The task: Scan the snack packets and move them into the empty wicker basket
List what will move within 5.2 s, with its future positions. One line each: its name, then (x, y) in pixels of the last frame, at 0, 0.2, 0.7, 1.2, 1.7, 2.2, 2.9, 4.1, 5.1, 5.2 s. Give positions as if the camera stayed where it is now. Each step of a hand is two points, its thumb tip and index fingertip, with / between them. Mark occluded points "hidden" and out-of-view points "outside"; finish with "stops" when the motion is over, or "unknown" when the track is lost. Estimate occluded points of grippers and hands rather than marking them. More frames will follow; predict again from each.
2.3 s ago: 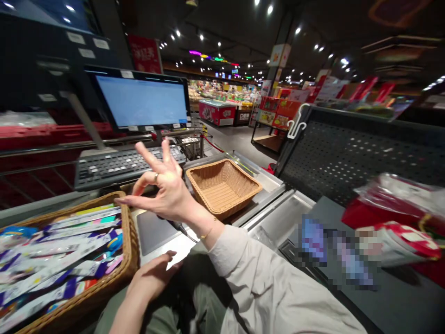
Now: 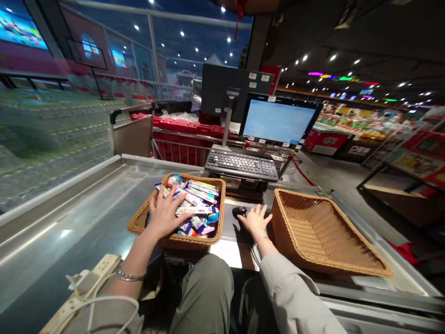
black handheld barcode scanner: (240, 213) (240, 213) (240, 208) (240, 197) (243, 207) (246, 210) (243, 205) (244, 201) (240, 202) (240, 202)
white and purple snack packet: hidden hidden hidden hidden hidden hidden hidden (206, 198) (233, 185) (234, 186)
left hand: (189, 212)/(185, 196) (188, 212)/(183, 195) (187, 210)/(183, 195) (225, 211)/(236, 191) (238, 205)/(251, 197) (240, 205)/(252, 198) (234, 211)/(246, 195) (197, 202)/(198, 197) (224, 188)/(225, 183) (224, 187)/(225, 183)
right hand: (240, 214)/(252, 209) (238, 220)/(251, 217) (243, 216)/(245, 213) (245, 212)/(247, 202) (246, 215)/(248, 206) (247, 216)/(247, 212) (248, 217)/(246, 207) stops

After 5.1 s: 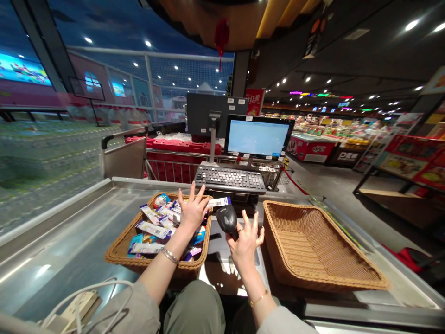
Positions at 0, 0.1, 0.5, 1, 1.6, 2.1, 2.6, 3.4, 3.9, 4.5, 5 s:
black handheld barcode scanner: (227, 219) (226, 219) (227, 219) (227, 220) (236, 221) (268, 223) (299, 229) (323, 232) (314, 222) (268, 210) (247, 209)
white and purple snack packet: (218, 202) (219, 203) (220, 201) (220, 200) (227, 198) (256, 202) (282, 212) (296, 227) (295, 253) stops
left hand: (210, 205)/(211, 200) (210, 205)/(211, 200) (210, 204)/(211, 199) (211, 203)/(212, 198) (218, 202)/(219, 196) (245, 204)/(246, 198) (271, 210)/(274, 205) (294, 220)/(305, 210) (278, 215)/(283, 198) (209, 210)/(211, 196) (186, 212)/(182, 214)
right hand: (233, 232)/(232, 224) (232, 233)/(232, 223) (233, 234)/(232, 224) (233, 235)/(232, 226) (241, 234)/(243, 222) (272, 239)/(273, 233) (299, 242)/(303, 237) (322, 246)/(326, 245) (313, 235)/(315, 234) (267, 221)/(271, 219) (247, 220)/(250, 217)

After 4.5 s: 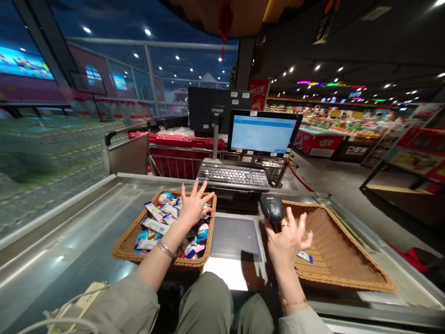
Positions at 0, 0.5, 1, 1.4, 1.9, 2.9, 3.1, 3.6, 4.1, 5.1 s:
black handheld barcode scanner: (272, 209) (250, 208) (245, 208) (245, 209) (241, 209) (239, 211) (239, 211) (238, 213) (237, 213) (260, 211)
white and purple snack packet: hidden (196, 213) (196, 213) (196, 215) (199, 205) (218, 196) (221, 197) (225, 195) (227, 194) (239, 195)
left hand: (212, 208)/(214, 193) (190, 209)/(186, 210) (190, 212)/(187, 210) (188, 216)/(187, 211) (189, 203)/(189, 199) (207, 198)/(207, 195) (211, 199)/(210, 195) (215, 198)/(213, 195) (217, 197)/(215, 194) (227, 197)/(226, 193)
right hand: (270, 220)/(274, 218) (250, 219)/(253, 216) (246, 220)/(248, 217) (245, 221)/(248, 218) (242, 220)/(245, 217) (241, 222)/(243, 218) (242, 223)/(243, 217) (241, 224)/(242, 217) (241, 225)/(241, 218) (260, 223)/(263, 219)

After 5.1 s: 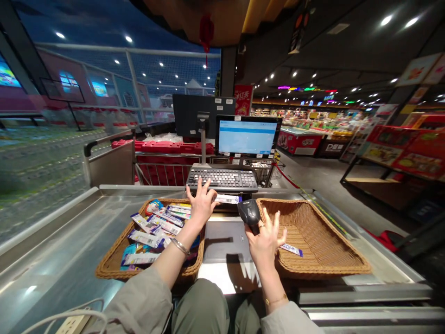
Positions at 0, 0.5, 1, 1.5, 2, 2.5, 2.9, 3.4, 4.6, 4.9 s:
black handheld barcode scanner: (249, 212) (278, 214) (308, 222) (324, 228) (331, 230) (313, 220) (286, 213) (254, 211) (232, 214) (231, 214)
white and purple snack packet: (229, 199) (247, 205) (271, 215) (288, 225) (289, 248) stops
left hand: (217, 201)/(216, 198) (235, 205)/(235, 200) (258, 210)/(260, 207) (274, 215)/(278, 212) (279, 216)/(287, 206) (266, 217)/(267, 200) (243, 217)/(242, 198) (206, 217)/(207, 201) (165, 234)/(169, 224) (166, 233)/(169, 226)
right hand: (249, 224)/(252, 220) (278, 227)/(279, 225) (305, 234)/(306, 232) (320, 237)/(320, 239) (327, 240)/(326, 243) (308, 232)/(310, 231) (282, 223)/(286, 221) (252, 220)/(256, 216) (232, 224)/(234, 223) (231, 225)/(234, 222)

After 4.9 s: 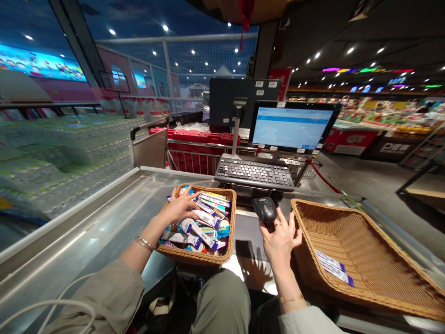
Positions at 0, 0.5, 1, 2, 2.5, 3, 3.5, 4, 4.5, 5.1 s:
black handheld barcode scanner: (265, 210) (266, 210) (270, 211) (263, 215) (261, 216) (262, 216) (279, 216) (323, 221) (364, 228) (401, 243)
white and purple snack packet: (205, 218) (205, 210) (226, 202) (239, 199) (247, 197) (249, 197) (257, 196) (280, 202) (313, 211) (340, 234)
left hand: (197, 217)/(199, 211) (196, 207)/(197, 204) (215, 203)/(214, 200) unknown
right hand: (265, 221)/(267, 219) (267, 223)/(268, 221) (270, 223)/(272, 220) (266, 228)/(266, 224) (266, 229)/(264, 225) (266, 229)/(265, 224) (281, 230)/(281, 224) (321, 235)/(324, 225) (359, 241)/(362, 234) (392, 254)/(392, 253)

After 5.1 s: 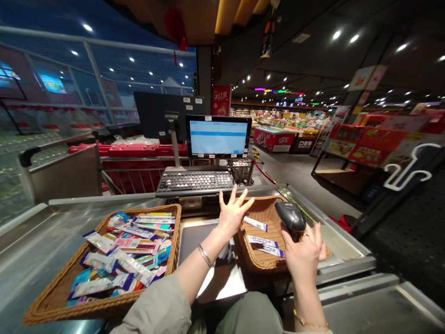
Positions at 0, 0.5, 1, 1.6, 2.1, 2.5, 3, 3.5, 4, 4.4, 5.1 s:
black handheld barcode scanner: (290, 217) (264, 209) (221, 210) (204, 215) (202, 215) (202, 217) stops
white and purple snack packet: (255, 224) (251, 245) stops
white and purple snack packet: hidden hidden hidden hidden hidden (154, 231) (153, 230) (155, 226) (154, 220) (153, 219) (180, 210)
left hand: (245, 211)/(254, 200) (222, 213)/(224, 197) (188, 223)/(190, 206) (142, 232)/(146, 223) (142, 234)/(141, 232) (146, 226)/(142, 234) (141, 232)/(144, 228) (143, 229)/(147, 226) (144, 226)/(146, 223) (143, 223)/(143, 221) (169, 215)/(168, 213)
right hand: (285, 227)/(289, 226) (258, 220)/(264, 216) (218, 222)/(224, 213) (202, 228)/(207, 221) (200, 228)/(205, 221) (200, 229)/(205, 222) stops

